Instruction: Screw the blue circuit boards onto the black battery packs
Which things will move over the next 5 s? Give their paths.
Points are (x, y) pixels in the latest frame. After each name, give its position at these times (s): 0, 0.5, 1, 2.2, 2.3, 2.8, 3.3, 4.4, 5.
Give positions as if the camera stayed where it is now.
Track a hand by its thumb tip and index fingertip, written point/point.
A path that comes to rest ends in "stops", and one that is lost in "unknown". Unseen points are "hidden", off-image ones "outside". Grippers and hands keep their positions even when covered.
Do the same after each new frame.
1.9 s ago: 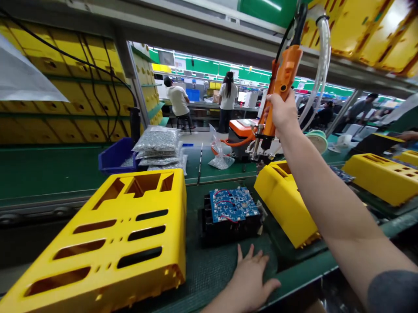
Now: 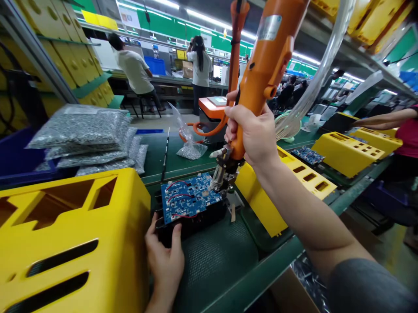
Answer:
orange electric screwdriver: (259, 83) (251, 88) (260, 80) (220, 88) (218, 89) (202, 70) (175, 83) (135, 67) (120, 85)
right hand: (227, 103)/(234, 92) (220, 112)/(231, 109) (238, 81)/(246, 77) (194, 111)/(208, 106) (194, 110)/(207, 105) (181, 81)/(197, 78) (152, 106)/(175, 93) (131, 85)/(154, 82) (112, 111)/(140, 105)

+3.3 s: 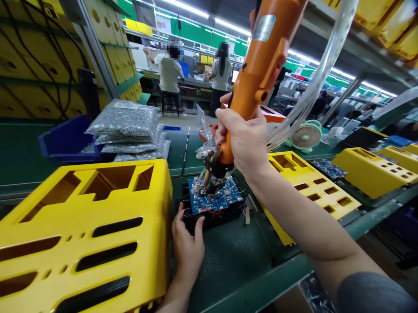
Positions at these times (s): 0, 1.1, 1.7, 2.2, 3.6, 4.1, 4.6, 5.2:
orange electric screwdriver: (248, 91) (243, 82) (225, 93) (219, 94) (285, 65) (278, 78) (264, 94) (258, 94)
right hand: (216, 108)/(231, 98) (215, 91)/(228, 89) (191, 109)/(207, 106) (185, 109)/(201, 106) (270, 59)/(274, 69) (254, 85)/(252, 87) (242, 96)/(242, 104) (235, 100)/(238, 109)

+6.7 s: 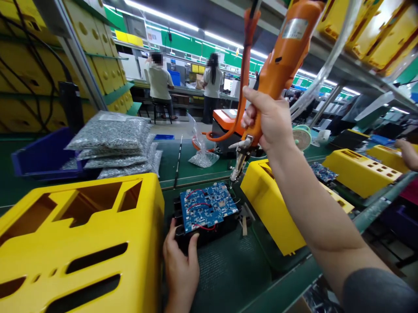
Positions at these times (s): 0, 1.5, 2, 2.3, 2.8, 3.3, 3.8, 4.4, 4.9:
orange electric screwdriver: (269, 85) (266, 81) (249, 100) (249, 101) (244, 104) (251, 85) (238, 98) (233, 102) (254, 71)
right hand: (248, 86)/(256, 104) (239, 87)/(245, 98) (229, 101)/(235, 110) (228, 105)/(233, 111) (227, 105)/(233, 118) (226, 91)/(232, 98) (217, 104)/(222, 111) (213, 107)/(221, 117) (226, 78)/(234, 91)

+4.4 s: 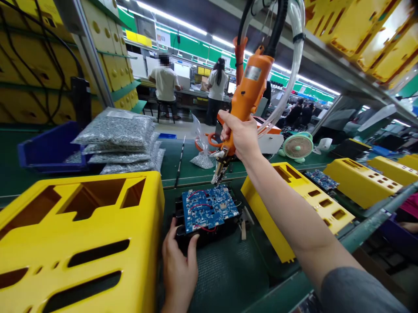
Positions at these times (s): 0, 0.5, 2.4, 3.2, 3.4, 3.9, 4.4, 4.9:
orange electric screwdriver: (242, 106) (265, 78) (257, 78) (234, 101) (233, 101) (223, 99) (233, 89) (218, 97)
right hand: (222, 109)/(229, 120) (237, 83)/(244, 96) (232, 77)/(237, 90) (210, 105)/(216, 113) (208, 106)/(215, 114) (200, 105)/(208, 116) (208, 88)/(214, 101) (190, 97)/(197, 108)

